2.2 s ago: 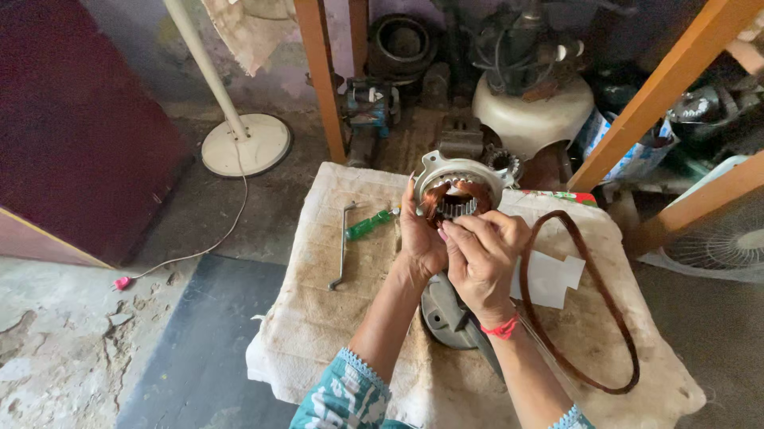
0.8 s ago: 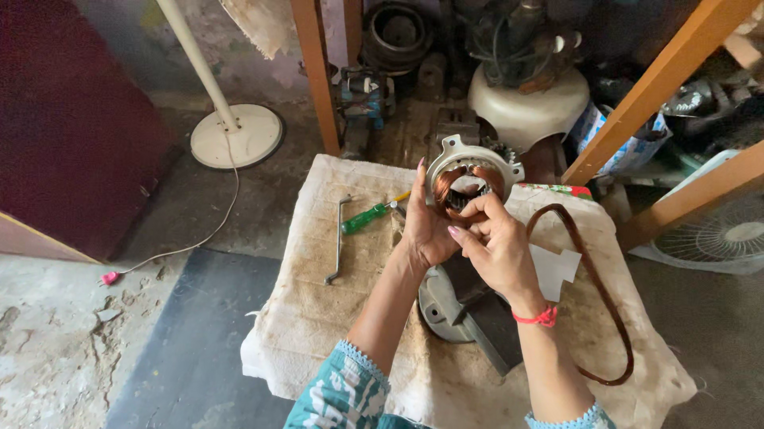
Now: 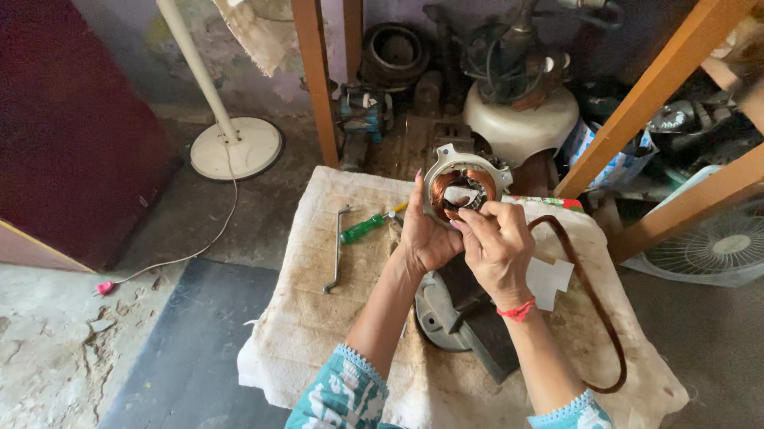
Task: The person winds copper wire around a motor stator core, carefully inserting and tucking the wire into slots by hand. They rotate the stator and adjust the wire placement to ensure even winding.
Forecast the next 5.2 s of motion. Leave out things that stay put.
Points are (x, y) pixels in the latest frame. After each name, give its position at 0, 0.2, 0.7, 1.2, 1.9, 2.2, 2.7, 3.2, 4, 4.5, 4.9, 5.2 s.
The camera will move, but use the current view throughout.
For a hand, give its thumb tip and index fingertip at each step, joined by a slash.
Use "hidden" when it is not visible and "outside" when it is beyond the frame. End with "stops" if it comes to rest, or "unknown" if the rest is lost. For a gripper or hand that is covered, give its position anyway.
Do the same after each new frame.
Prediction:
right hand: (456, 220)/(462, 209) (462, 217)/(463, 208) (468, 216)/(464, 203) (476, 237)/(487, 226) (485, 235)/(486, 237) (482, 217)/(509, 209) (486, 191)/(495, 189) (496, 214)/(507, 215) (499, 213)/(495, 207) (496, 184)/(502, 185) (501, 191)/(494, 179) (494, 206)/(495, 179)

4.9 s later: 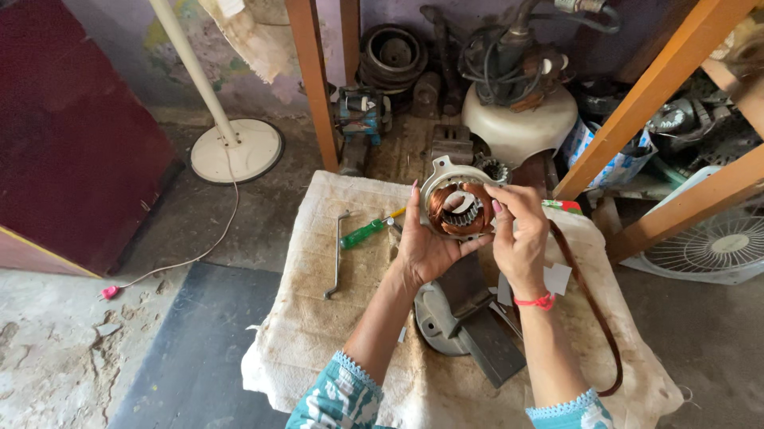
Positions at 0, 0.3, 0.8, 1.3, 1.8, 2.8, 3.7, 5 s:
motor stator with copper windings: (460, 204) (461, 204) (455, 213) (449, 220) (458, 216) (465, 204) stops
right hand: (499, 202)/(492, 189) (492, 217)/(493, 189) (461, 254)/(495, 213) (455, 258)/(478, 224) (484, 263)/(516, 243) (434, 242)/(446, 220) (463, 224)/(457, 235) (467, 223)/(462, 210)

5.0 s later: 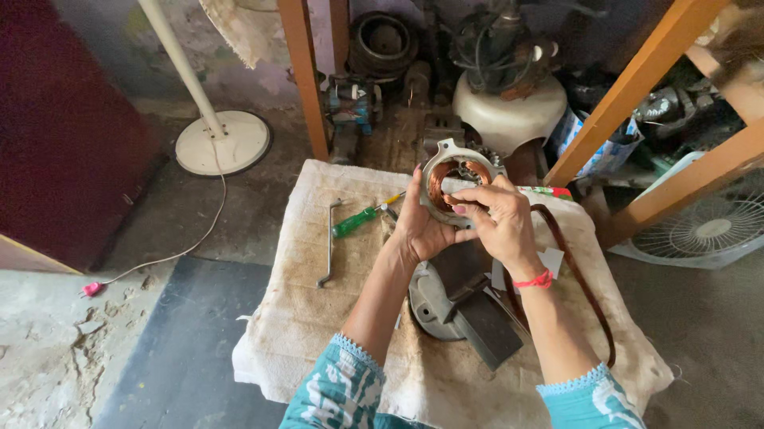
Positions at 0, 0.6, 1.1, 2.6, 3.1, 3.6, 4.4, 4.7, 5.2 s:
left hand: (414, 168)/(468, 175) (417, 168)/(472, 176) (416, 171)/(471, 179) (421, 165)/(483, 181) (422, 166)/(484, 182) (422, 169)/(481, 177) (423, 166)/(484, 177) (418, 169)/(478, 176) (417, 170)/(476, 180)
right hand: (461, 208)/(455, 194) (463, 214)/(458, 195) (461, 215)/(460, 194) (514, 198)/(510, 198) (532, 194)/(533, 193) (490, 210)/(509, 198) (510, 182)/(512, 171) (501, 235)/(503, 216) (463, 241)/(473, 216)

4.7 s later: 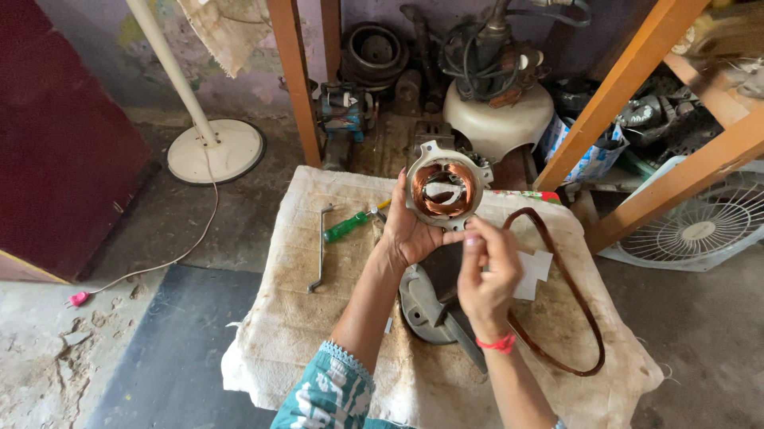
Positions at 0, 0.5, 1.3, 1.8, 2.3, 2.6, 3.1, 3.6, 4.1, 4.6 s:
right hand: (478, 234)/(479, 216) (442, 241)/(452, 216) (461, 237)/(472, 215) (457, 233)/(466, 205) (461, 232)/(468, 203) (470, 227)/(480, 205) (465, 209)/(474, 204) (459, 206)/(465, 212) (466, 201)/(472, 201) (465, 211)/(451, 192)

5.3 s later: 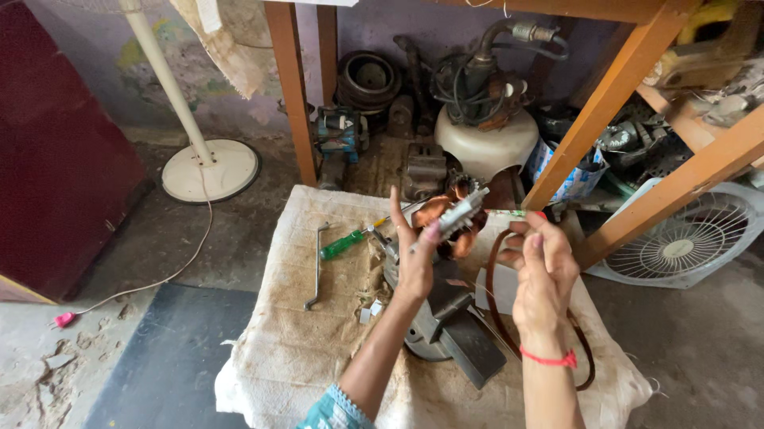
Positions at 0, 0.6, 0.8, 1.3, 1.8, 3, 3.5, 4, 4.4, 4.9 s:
motor stator with copper windings: (455, 218) (483, 253) (490, 247) (492, 241) (491, 233) stops
left hand: (437, 225)/(393, 188) (509, 310)/(415, 224) (510, 319)/(419, 224) (459, 264)/(452, 249) (449, 245)/(440, 232) (427, 267)/(437, 262) (391, 257)/(395, 263) (446, 236)/(440, 215) (455, 243)/(453, 236) (439, 244)/(443, 245)
right hand: (532, 235)/(527, 215) (518, 253)/(514, 226) (526, 248)/(521, 218) (522, 260)/(538, 196) (516, 247)/(538, 191) (499, 237)/(536, 179) (496, 242)/(533, 181) (490, 241)/(533, 178) (494, 244)/(536, 180) (502, 242)/(541, 178)

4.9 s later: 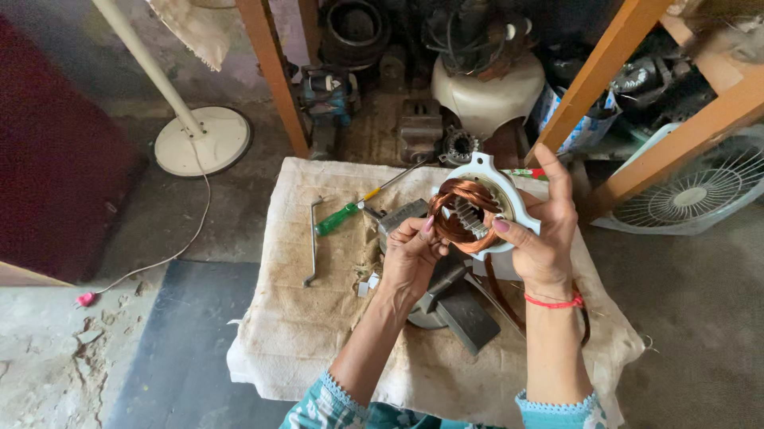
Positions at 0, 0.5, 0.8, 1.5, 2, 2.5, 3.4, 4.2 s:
left hand: (429, 223)/(433, 224) (401, 221)/(407, 219) (423, 223)/(427, 223) (433, 230)/(428, 228) (436, 219)/(432, 203) (431, 211)/(428, 211) (423, 253)/(407, 219) (436, 253)/(424, 210)
right hand: (493, 225)/(538, 148) (502, 222)/(541, 151) (501, 223)/(536, 153) (507, 225)/(531, 161) (507, 225)/(529, 162) (507, 225)/(527, 159) (500, 218)/(519, 156) (503, 220)/(524, 159)

